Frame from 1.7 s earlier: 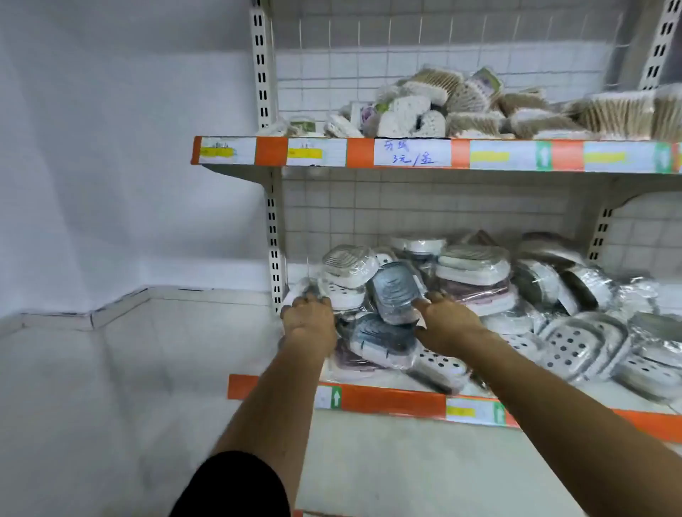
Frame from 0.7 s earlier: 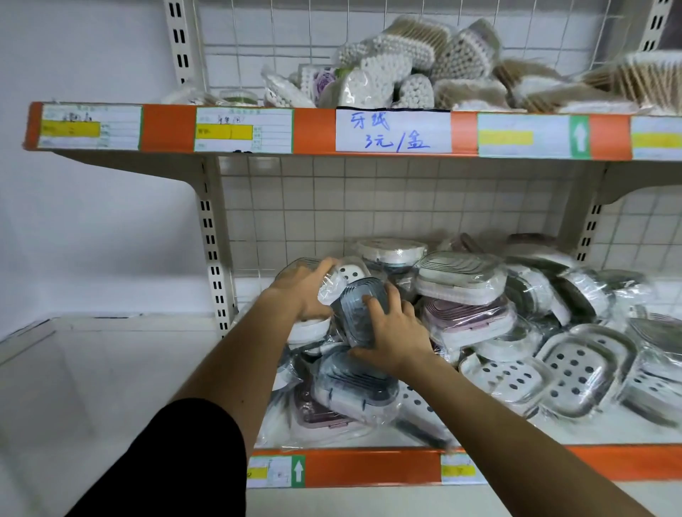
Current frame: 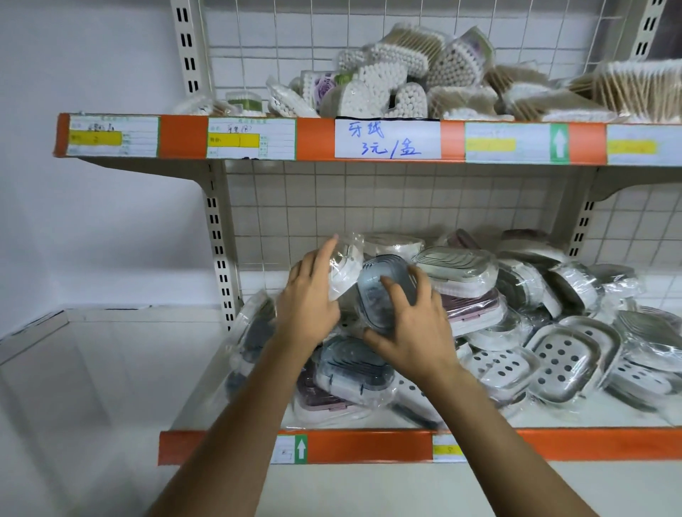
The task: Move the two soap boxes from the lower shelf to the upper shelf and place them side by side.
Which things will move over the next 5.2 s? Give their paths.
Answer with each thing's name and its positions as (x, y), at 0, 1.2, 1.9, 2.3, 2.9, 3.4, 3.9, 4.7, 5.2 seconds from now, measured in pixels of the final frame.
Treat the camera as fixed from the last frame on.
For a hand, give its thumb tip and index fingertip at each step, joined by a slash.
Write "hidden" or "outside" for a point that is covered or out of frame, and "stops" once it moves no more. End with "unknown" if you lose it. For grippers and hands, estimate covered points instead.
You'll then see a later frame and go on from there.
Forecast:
gray-green lidded soap box: (343, 267) outside outside outside outside outside outside outside outside
blue lidded soap box: (385, 292) outside outside outside outside outside outside outside outside
left hand: (330, 297)/(332, 238) (677, 443)/outside outside outside outside outside outside outside outside
right hand: (360, 327)/(384, 272) outside outside outside outside outside outside outside outside

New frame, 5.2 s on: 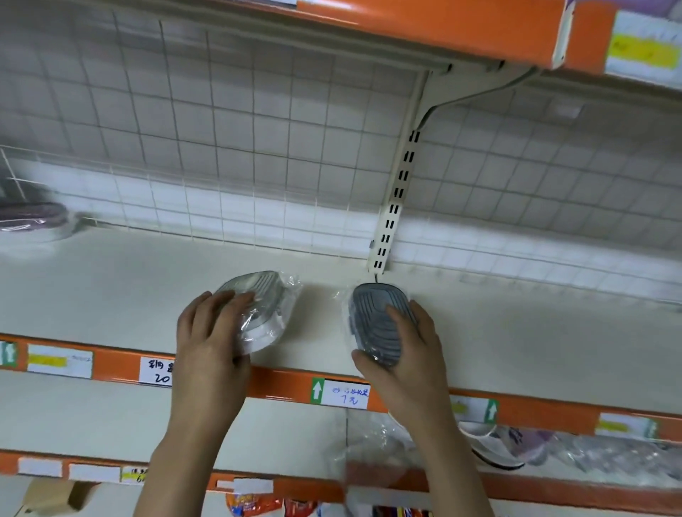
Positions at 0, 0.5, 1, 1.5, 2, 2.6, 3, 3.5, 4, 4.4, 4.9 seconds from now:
gray-green lidded soap box: (257, 308) (342, 316) (457, 317) (416, 275) (404, 273) (415, 277) (413, 279) (413, 279) (413, 279) hidden hidden
blue lidded soap box: (379, 321) (494, 328) (600, 330) (576, 303) (573, 302) (549, 292) (555, 289) (574, 297) hidden hidden hidden
left hand: (225, 358)/(244, 301) (332, 367)/(345, 310) (462, 354)/(482, 309) (419, 293)/(430, 268) (434, 295)/(417, 269) (459, 315)/(431, 295) (484, 331)/(451, 315) (453, 343)/(440, 330) (205, 394)/(177, 373) outside outside
right hand: (355, 352)/(384, 302) (465, 359)/(470, 308) (565, 355)/(573, 315) (545, 326)/(559, 292) (546, 320)/(561, 291) (525, 306)/(540, 283) (527, 303)/(548, 281) (501, 322)/(510, 292) (273, 356)/(285, 331) outside outside

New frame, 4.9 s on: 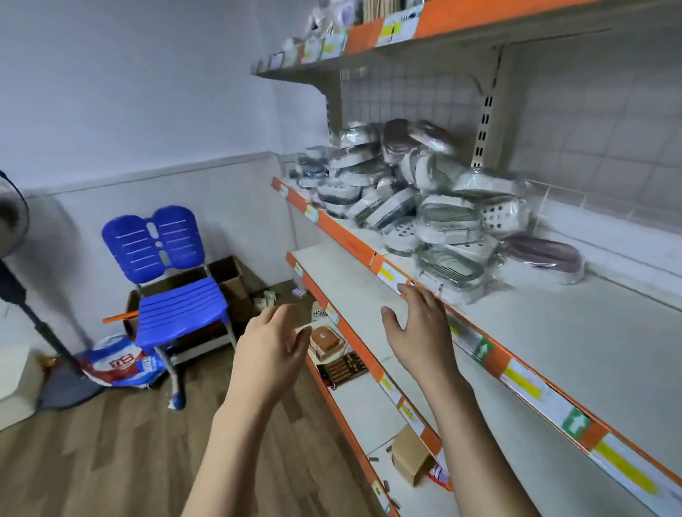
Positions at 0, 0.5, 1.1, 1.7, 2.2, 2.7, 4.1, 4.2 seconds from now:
gray-green lidded soap box: (452, 273) (452, 273) (458, 277) (461, 285) (463, 281) (460, 275) outside outside
purple lidded soap box: (541, 260) (541, 260) (531, 251) (542, 267) (536, 280) (570, 315) hidden hidden
left hand: (304, 331)/(299, 310) (383, 283)/(380, 268) (449, 266)/(463, 249) (437, 289)/(461, 250) (441, 286)/(456, 250) (462, 301)/(441, 251) unknown
right hand: (387, 308)/(398, 287) (450, 273)/(455, 267) (525, 267)/(542, 243) (539, 284)/(554, 251) (523, 301)/(549, 268) (545, 338)/(591, 299) unknown

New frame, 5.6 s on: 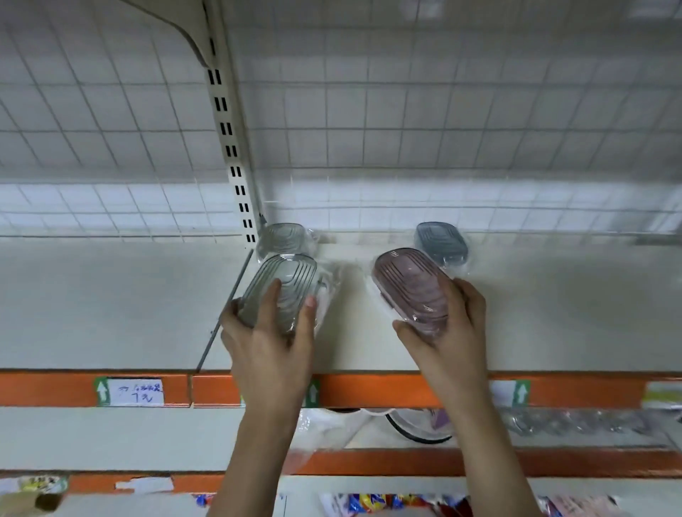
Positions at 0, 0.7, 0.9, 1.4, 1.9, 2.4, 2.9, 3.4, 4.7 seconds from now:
gray-green lidded soap box: (283, 292) (342, 242) (342, 243) (337, 250) (337, 250) (337, 250) (337, 250) (337, 250) hidden
purple lidded soap box: (410, 288) (511, 264) (511, 265) (551, 249) (572, 244) (597, 238) (608, 239) (593, 243) hidden
left hand: (315, 297)/(279, 278) (364, 250)/(331, 239) (357, 258)/(328, 237) (422, 254)/(408, 216) (465, 280)/(462, 240) (472, 281)/(462, 240) (474, 279)/(456, 241) (333, 329)/(304, 306) outside
right hand: (399, 324)/(435, 272) (478, 300)/(514, 256) (476, 300)/(513, 257) (509, 280)/(552, 247) (535, 263)/(571, 237) (555, 265)/(565, 243) (551, 256)/(565, 238) (401, 292)/(412, 268) outside

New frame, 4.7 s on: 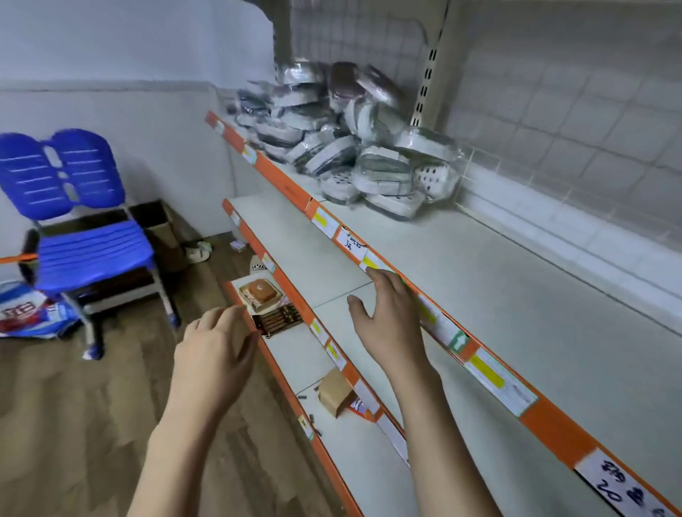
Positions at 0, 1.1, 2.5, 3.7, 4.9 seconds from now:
gray-green lidded soap box: (309, 147) (309, 147) (315, 139) (337, 127) (549, 296)
gray-green lidded soap box: (382, 171) (382, 171) (375, 177) (408, 182) (678, 380)
left hand: (252, 337)/(243, 312) (334, 180)/(336, 165) (307, 154)/(325, 142) (343, 151)/(345, 120) (569, 328)/(558, 246)
right hand: (354, 296)/(368, 271) (376, 201)/(393, 189) (348, 176)/(370, 156) (379, 186)/(410, 165) (628, 394)/outside

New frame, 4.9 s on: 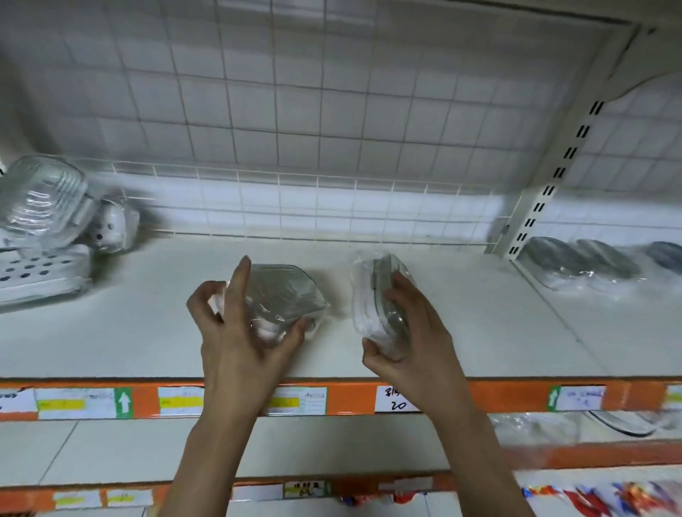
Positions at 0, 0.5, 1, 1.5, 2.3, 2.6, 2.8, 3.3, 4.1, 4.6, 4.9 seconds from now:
blue lidded soap box: (667, 258) (667, 258) (667, 258) (667, 258) (667, 258) (667, 258) (667, 258) outside outside hidden hidden
gray-green lidded soap box: (277, 302) (432, 306) (598, 323) (628, 322) (616, 309) (612, 307) (612, 307) (612, 307) (612, 307) hidden hidden
gray-green lidded soap box: (382, 303) (549, 319) outside outside outside outside outside outside outside hidden hidden
left hand: (307, 320)/(251, 258) (457, 334)/(412, 290) (614, 357)/(591, 307) outside/(604, 316) (667, 338)/(610, 312) outside/(651, 308) outside/(665, 305) outside/(668, 311) (526, 383)/(486, 362) outside outside
right hand: (368, 341)/(383, 290) (529, 352)/(535, 310) outside outside/(650, 316) outside/(661, 299) outside/(674, 287) outside/(678, 258) (667, 280)/(653, 261) (531, 315)/(515, 280) (272, 417)/(260, 368) (138, 406)/(127, 367)

